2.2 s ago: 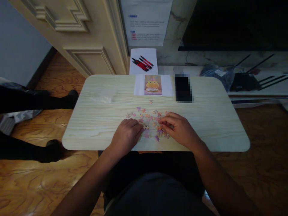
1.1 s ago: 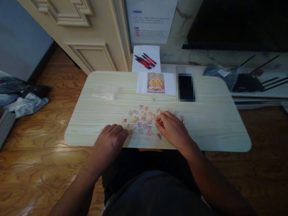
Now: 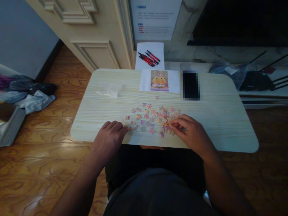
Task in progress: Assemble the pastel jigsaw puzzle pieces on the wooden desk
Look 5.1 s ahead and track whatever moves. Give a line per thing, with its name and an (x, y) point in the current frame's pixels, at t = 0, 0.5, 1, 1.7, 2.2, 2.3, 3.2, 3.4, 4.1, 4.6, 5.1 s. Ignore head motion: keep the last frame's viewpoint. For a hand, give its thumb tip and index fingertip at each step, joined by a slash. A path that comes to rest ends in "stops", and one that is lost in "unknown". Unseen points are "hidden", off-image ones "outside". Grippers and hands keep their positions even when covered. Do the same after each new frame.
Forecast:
yellow puzzle piece with black dot: hidden hidden hidden hidden hidden hidden (180, 119) (180, 118) (186, 121) stops
left hand: (121, 131)/(127, 131) (139, 132)/(141, 128) (161, 126)/(164, 121) (156, 127)/(153, 130) (146, 129)/(147, 128) (145, 130)/(147, 128) (160, 132)/(164, 124) (161, 124)/(164, 118) (164, 125)/(168, 119) (163, 126)/(169, 120) (162, 123)/(166, 117)
right hand: (172, 126)/(171, 126) (173, 129)/(171, 130) (167, 130)/(166, 129) (168, 133)/(170, 132) (184, 130)/(182, 131) (185, 129)/(183, 129) (182, 121)/(177, 117) (182, 119)/(179, 118) (188, 125)/(187, 125) (188, 127)/(186, 126) (194, 124)/(192, 125)

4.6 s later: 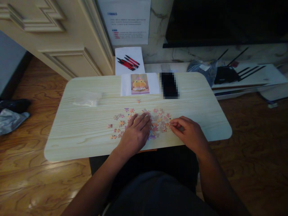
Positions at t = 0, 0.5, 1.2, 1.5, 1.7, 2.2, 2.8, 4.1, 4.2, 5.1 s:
left hand: (148, 128)/(153, 122) (147, 126)/(150, 119) (147, 125)/(151, 117) (148, 125)/(151, 118) (148, 126)/(151, 118) (144, 127)/(148, 119) (141, 129)/(145, 123) (135, 134)/(139, 128) (133, 133)/(138, 128) (123, 122)/(126, 119)
right hand: (172, 126)/(170, 125) (176, 122)/(175, 123) (163, 121)/(161, 121) (163, 121)/(160, 121) (162, 121)/(161, 121) stops

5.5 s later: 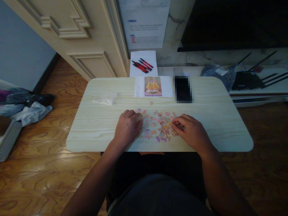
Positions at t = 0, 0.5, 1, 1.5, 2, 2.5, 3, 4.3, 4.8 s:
pastel puzzle piece with black dot: hidden hidden hidden (146, 113) (148, 112) (153, 110) (151, 105) (150, 110) (148, 113)
left hand: (141, 119)/(141, 119) (141, 119)/(141, 117) (141, 119)/(141, 119) (146, 117)/(145, 115) (148, 113)/(147, 112) (144, 112)/(145, 113) (144, 106)/(149, 102) (140, 104)/(145, 103) (136, 108)/(139, 108)
right hand: (173, 124)/(173, 125) (174, 123)/(174, 125) (175, 122)/(174, 124) (162, 119)/(161, 119) (149, 116)/(151, 112) (156, 110)/(155, 110) (155, 108)/(153, 107) (153, 111)/(152, 109) (155, 109)/(153, 109)

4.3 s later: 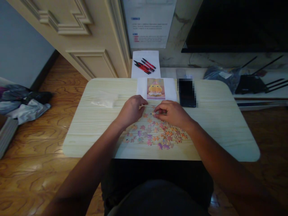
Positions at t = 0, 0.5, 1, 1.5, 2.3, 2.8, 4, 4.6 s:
yellow puzzle piece with black dot: (184, 136) (184, 136) (184, 136) (184, 136) (188, 130) (188, 132) (155, 109) (155, 111)
left hand: (142, 107)/(148, 106) (137, 111)/(141, 111) (145, 115)/(147, 116) (145, 115)/(145, 115) (144, 118)/(144, 117) (144, 118)/(144, 118) (149, 111)/(154, 107) (145, 109)/(153, 105)
right hand: (155, 115)/(155, 113) (158, 113)/(156, 112) (162, 105)/(162, 106) (169, 109)/(169, 109) (190, 133)/(189, 129) (190, 133)/(190, 133) (157, 111)/(154, 110) (158, 112)/(156, 111)

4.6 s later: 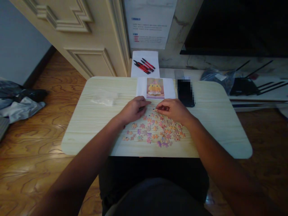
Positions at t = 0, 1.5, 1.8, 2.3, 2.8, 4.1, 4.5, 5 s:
yellow puzzle piece with black dot: (154, 110) (162, 112) (162, 112) (154, 116) stops
left hand: (145, 108)/(152, 105) (142, 109)/(147, 108) (140, 108)/(141, 107) (140, 110)/(140, 110) (139, 110)/(140, 109) (137, 117)/(137, 117) stops
right hand: (157, 111)/(156, 111) (165, 113)/(163, 114) (165, 112)/(164, 114) (154, 118)/(153, 115) (156, 115)/(154, 115) (163, 105)/(160, 107) (162, 118)/(160, 119) (160, 124)/(159, 124)

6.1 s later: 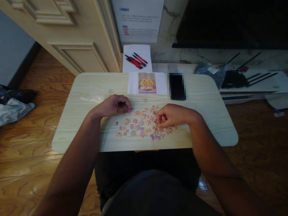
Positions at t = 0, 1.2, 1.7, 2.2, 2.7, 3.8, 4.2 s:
yellow-orange puzzle piece: (157, 123) (161, 108) (158, 108) (156, 109) (155, 108) (155, 108) hidden
left hand: (131, 112)/(130, 111) (131, 112)/(130, 110) (131, 112)/(130, 110) (131, 112)/(130, 109) (131, 111)/(130, 110) (132, 110)/(130, 110) (133, 104)/(131, 104)
right hand: (161, 127)/(161, 126) (161, 108)/(160, 108) (160, 107)/(159, 107) (159, 112)/(159, 111) (172, 120)/(169, 118) (162, 112)/(165, 108) (152, 106)/(157, 104)

